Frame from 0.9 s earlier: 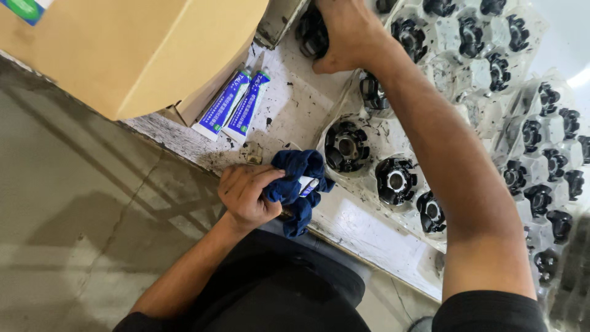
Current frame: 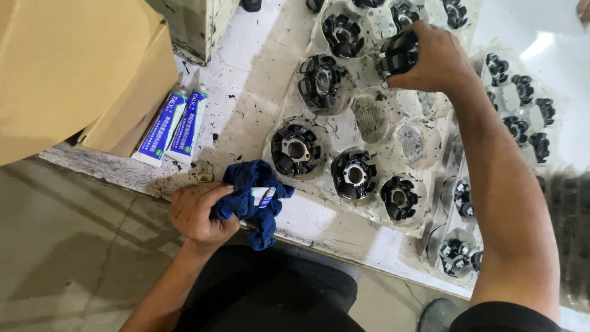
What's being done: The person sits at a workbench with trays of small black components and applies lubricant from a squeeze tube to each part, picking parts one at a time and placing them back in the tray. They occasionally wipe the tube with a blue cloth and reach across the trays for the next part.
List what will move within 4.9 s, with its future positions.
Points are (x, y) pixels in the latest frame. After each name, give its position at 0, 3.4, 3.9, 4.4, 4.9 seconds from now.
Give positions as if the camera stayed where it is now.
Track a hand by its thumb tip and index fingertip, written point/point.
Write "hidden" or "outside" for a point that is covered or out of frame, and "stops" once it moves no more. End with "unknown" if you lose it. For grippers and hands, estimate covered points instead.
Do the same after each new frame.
squeezed tube with nozzle: (262, 196) (267, 208) (268, 206) (264, 201) (253, 195)
black ring-shaped stator: (398, 53) hidden hidden (390, 70) (390, 70)
left hand: (226, 196)/(227, 185) (249, 229)/(233, 210) (249, 225)/(233, 206) (241, 220)/(229, 199) (216, 197)/(216, 184)

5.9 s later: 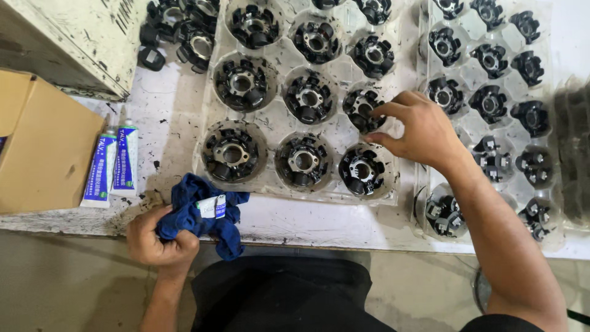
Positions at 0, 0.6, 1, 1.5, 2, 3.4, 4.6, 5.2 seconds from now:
blue cloth: (203, 212) (200, 211) (201, 210) (193, 209) (210, 213) (222, 219) (223, 224) (214, 207)
squeezed tube with nozzle: (211, 207) (209, 207) (209, 204) (201, 218) (238, 236) (251, 252) (259, 235) (291, 217)
black ring-shaped stator: (365, 109) (366, 108) (376, 98) (364, 107) stops
left hand: (177, 224)/(167, 209) (168, 222)/(161, 207) (170, 218)/(164, 204) (162, 218)/(154, 205) (199, 220)/(194, 212) (211, 232)/(208, 219) (233, 237)/(217, 238) (202, 216)/(189, 199)
right hand: (370, 138)/(374, 114) (378, 109)/(385, 111) (396, 79)/(400, 93) (364, 101)/(366, 101) (262, 246)/(266, 229) (257, 262)/(252, 259) (262, 236)/(265, 221) (299, 221)/(304, 208)

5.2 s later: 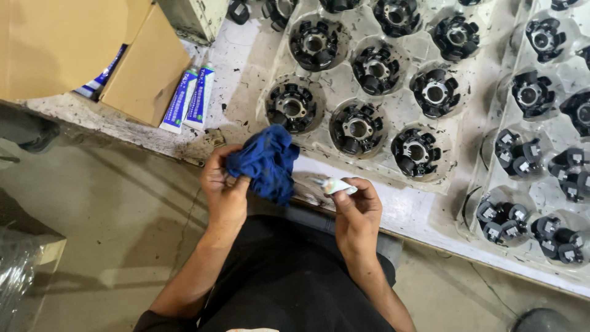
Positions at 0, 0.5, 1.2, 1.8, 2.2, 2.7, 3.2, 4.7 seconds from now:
blue cloth: (265, 162) (290, 163) (290, 163) (290, 163) (290, 163) (289, 160) (292, 164) (295, 182)
squeezed tube with nozzle: (336, 186) (363, 192) (369, 194) (350, 190) (325, 171) (325, 176) (325, 176) (363, 199)
left hand: (253, 169)/(245, 149) (272, 179)/(268, 163) (255, 142)/(257, 112) (259, 158)/(245, 135) (249, 161)/(235, 141) (247, 162)/(234, 141) (255, 167)/(262, 148) (268, 178)/(266, 157)
right hand: (341, 195)/(349, 183) (368, 201)/(373, 187) (375, 202)/(379, 188) (348, 196)/(359, 186) (321, 186)/(325, 178) (283, 194)/(279, 183) (270, 200)/(263, 195) (363, 202)/(366, 189)

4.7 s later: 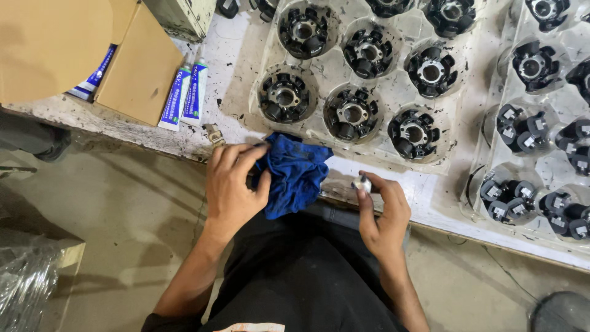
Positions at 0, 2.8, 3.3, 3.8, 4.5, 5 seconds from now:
squeezed tube with nozzle: (362, 184) (392, 205) (379, 205) (386, 202) (388, 219) (388, 245)
black ring-shaped stator: hidden outside outside outside (319, 157) (316, 180)
right hand: (363, 188)/(366, 175) (394, 213)/(397, 198) (383, 213)/(389, 201) (391, 209)/(396, 199) (388, 225)/(407, 227) (386, 246)/(412, 257)

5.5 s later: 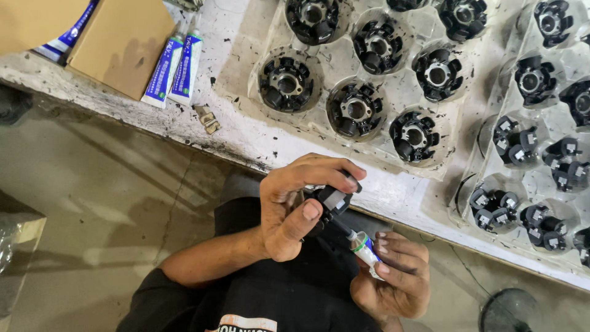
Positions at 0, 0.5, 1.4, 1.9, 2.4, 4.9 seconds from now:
squeezed tube with nozzle: (365, 251) (361, 251) (363, 251) (368, 243) (367, 245) (380, 230)
black ring-shaped stator: (328, 205) (330, 202) (324, 191) (326, 192) (327, 191) hidden
left hand: (316, 206)/(345, 185) (327, 200)/(352, 188) (300, 169)/(335, 164) (298, 166)/(329, 160) (302, 165)/(330, 162) (436, 25)/(420, 19)
right hand: (365, 253)/(384, 265) (362, 253)/(375, 265) (367, 254)/(377, 264) (367, 244)/(380, 260) (367, 244)/(377, 261) (378, 240)/(397, 240)

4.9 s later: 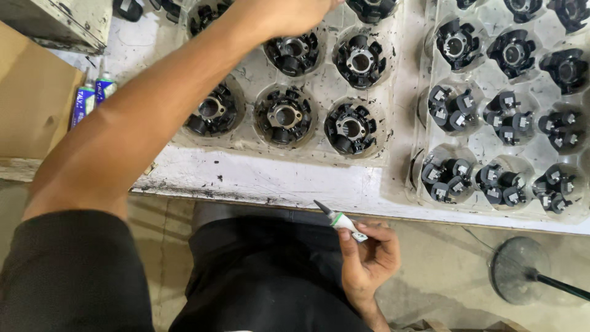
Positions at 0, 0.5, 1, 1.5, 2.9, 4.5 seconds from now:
squeezed tube with nozzle: (345, 224) (345, 228) (347, 244) (342, 241) (354, 243) (359, 236)
black ring-shaped stator: hidden (261, 137) (297, 196) (297, 195) (299, 193) hidden
left hand: (345, 11)/(333, 7) (240, 168)/(264, 101) (284, 206)/(316, 179) (291, 199)/(319, 181) (269, 177)/(300, 161) unknown
right hand: (346, 233)/(362, 229) (344, 234)/(367, 233) (347, 239)/(365, 254) (348, 244)/(355, 253) (351, 240)/(371, 256) (359, 239)/(377, 242)

